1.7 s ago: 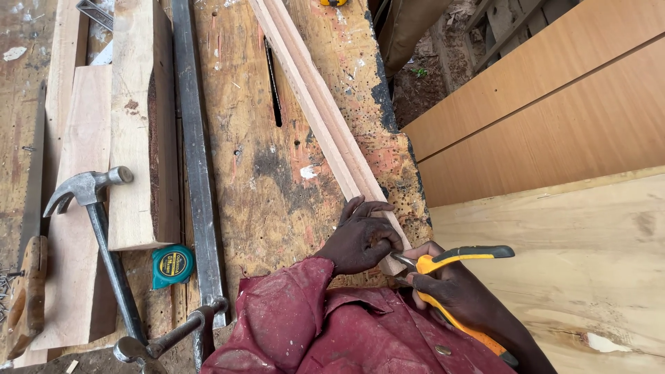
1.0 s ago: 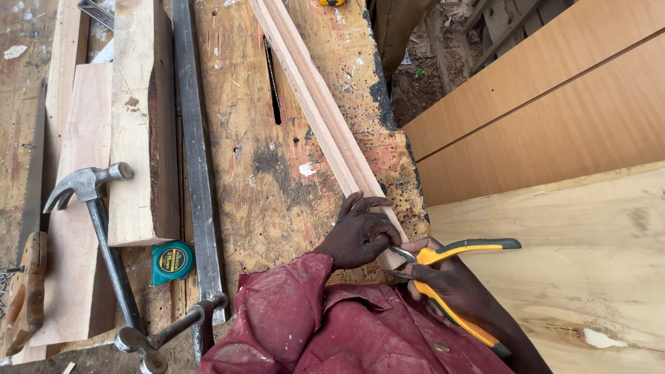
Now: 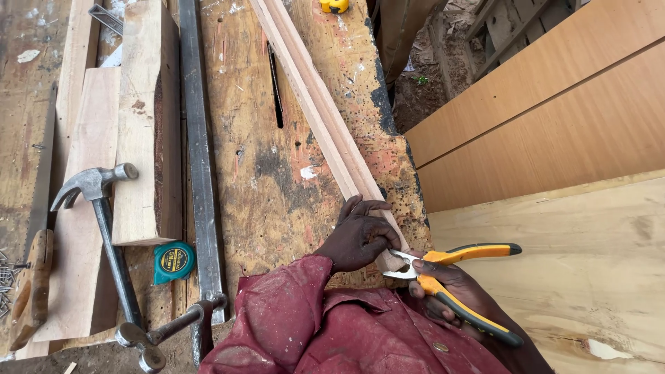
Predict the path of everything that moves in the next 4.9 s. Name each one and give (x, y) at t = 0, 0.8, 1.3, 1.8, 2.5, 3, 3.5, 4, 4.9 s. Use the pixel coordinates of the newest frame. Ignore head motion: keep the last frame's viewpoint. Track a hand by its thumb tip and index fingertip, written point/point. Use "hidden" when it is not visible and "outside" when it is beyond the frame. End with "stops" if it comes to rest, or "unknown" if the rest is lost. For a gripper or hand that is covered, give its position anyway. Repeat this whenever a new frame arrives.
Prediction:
yellow-handled pliers: (426, 267) (422, 267) (424, 266) (420, 266) (411, 260) (420, 264) (416, 266) (411, 261) (411, 257)
left hand: (382, 242)/(396, 250) (378, 240)/(393, 249) (377, 238)/(395, 247) (378, 238)/(395, 247) (384, 246)/(394, 247) (399, 258)/(391, 253) (391, 248)/(387, 247) (384, 259)/(389, 243) (392, 278)/(383, 239)
right hand: (417, 263)/(412, 265) (413, 264)/(408, 268) (415, 262)/(408, 267) (412, 261)/(406, 264) (405, 260)/(407, 280) (420, 245)/(431, 275) (394, 256)/(393, 254) (391, 252)/(388, 249) (388, 249)/(387, 248)

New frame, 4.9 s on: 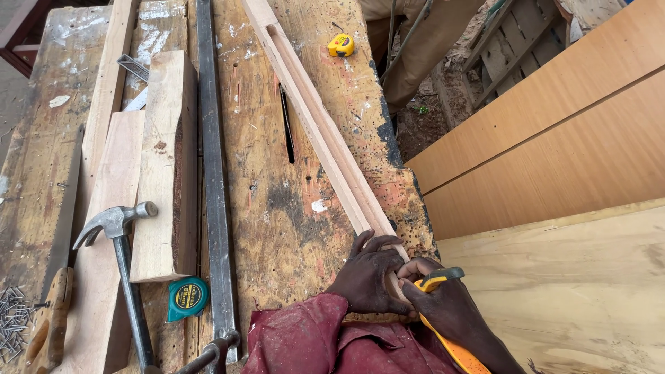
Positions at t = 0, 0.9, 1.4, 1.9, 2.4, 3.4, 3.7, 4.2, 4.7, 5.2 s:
yellow-handled pliers: (427, 292) (423, 287) (420, 290) (405, 299) (413, 304) (412, 312) (411, 319) (414, 315) (421, 310) (424, 311)
left hand: (410, 314)/(398, 274) (415, 311)/(417, 250) (414, 317)/(403, 283) (409, 315)/(408, 258) (411, 312)/(409, 262) (406, 315)/(407, 269) (405, 307)/(405, 270) (406, 309)/(406, 267) (416, 311)/(404, 275) (418, 306)/(406, 281)
right hand: (404, 284)/(402, 283) (415, 244)/(409, 251) (454, 307)/(433, 230) outside/(396, 244) (401, 343)/(403, 262) (401, 317)/(410, 295) (413, 291)/(412, 295) (426, 270)/(413, 291) (451, 249)/(422, 279) (464, 253)/(427, 282)

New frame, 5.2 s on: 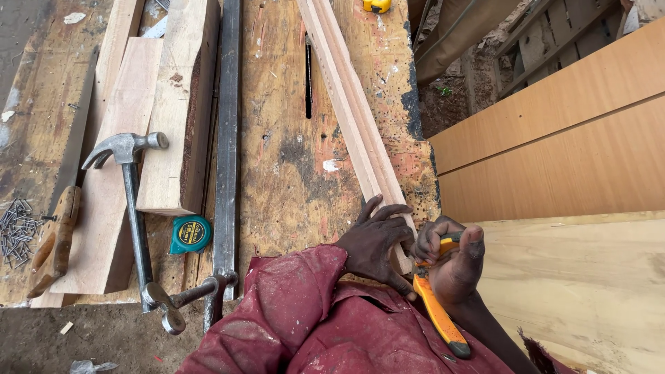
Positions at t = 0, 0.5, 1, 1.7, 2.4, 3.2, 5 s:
yellow-handled pliers: (424, 276) (423, 277) (422, 274) (411, 260) (414, 257) (418, 257) (420, 253)
left hand: (418, 272)/(410, 247) (423, 278)/(407, 252) (420, 277)/(422, 238) (422, 259)/(412, 242) (424, 257)/(414, 241) (409, 249)/(420, 244) (419, 278)/(408, 246)
right hand: (477, 225)/(432, 250) (476, 221)/(431, 247) (450, 296)/(436, 226) (400, 336)/(398, 227) (389, 280)/(383, 205) (433, 282)/(445, 191) (595, 109)/(583, 83)

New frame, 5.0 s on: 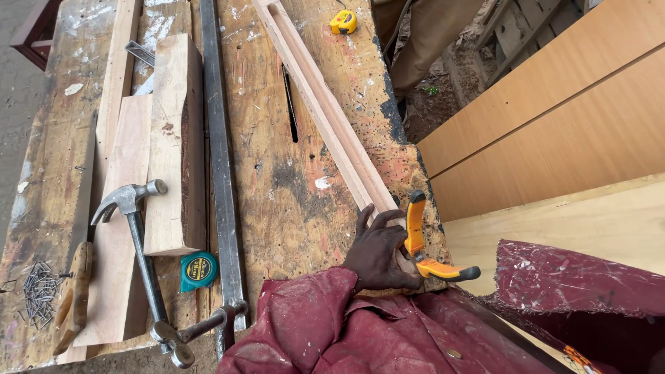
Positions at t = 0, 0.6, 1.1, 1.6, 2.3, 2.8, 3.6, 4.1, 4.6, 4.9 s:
yellow-handled pliers: (420, 257) (421, 257) (421, 256) (420, 259) (426, 270) (426, 262) (416, 250) (413, 251) (420, 255) (419, 256)
left hand: (422, 282)/(408, 252) (424, 283)/(410, 254) (425, 283)/(410, 254) (417, 287)/(413, 251) (425, 291)/(417, 249) (425, 282)/(407, 258) (421, 280)/(413, 251) (422, 281)/(418, 236) (423, 285)/(405, 258) (418, 287)/(409, 252)
right hand: (559, 92)/(546, 69) (589, 102)/(575, 81) unknown

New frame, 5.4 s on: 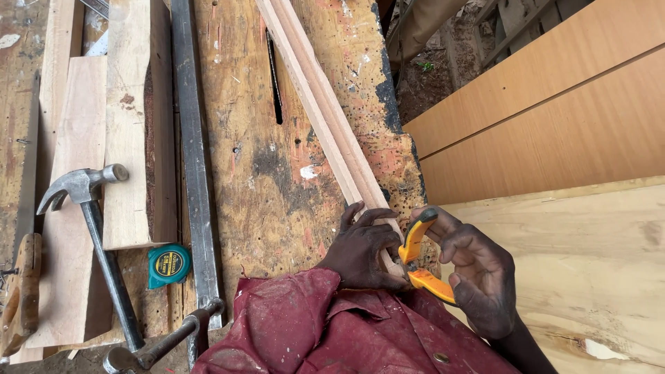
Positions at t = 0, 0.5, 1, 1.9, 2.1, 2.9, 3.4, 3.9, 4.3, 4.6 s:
yellow-handled pliers: (414, 266) (397, 261) (402, 270) (417, 298) (415, 297) (413, 264) (408, 260) stops
left hand: (406, 284)/(393, 255) (406, 283)/(400, 238) (406, 282)/(400, 247) (407, 291)/(395, 258) stops
right hand: (452, 276)/(445, 264) (401, 274)/(385, 233) (408, 283)/(409, 246) (443, 312)/(438, 299) (450, 309)/(439, 283) (460, 254)/(444, 255) (447, 238)/(430, 235) (450, 235)/(432, 231) stops

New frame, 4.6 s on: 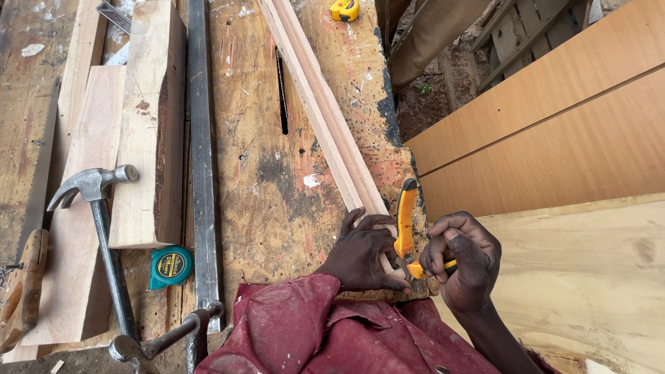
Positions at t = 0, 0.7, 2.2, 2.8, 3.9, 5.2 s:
left hand: (405, 295)/(391, 263) (406, 294)/(393, 261) (407, 295)/(392, 264) (411, 293)/(389, 265) (407, 298)/(396, 270) (431, 200)/(438, 205)
right hand: (449, 232)/(434, 235) (451, 231)/(436, 234) (452, 231)/(436, 233) (453, 230)/(438, 218) (464, 263)/(441, 182) (436, 270)/(415, 202)

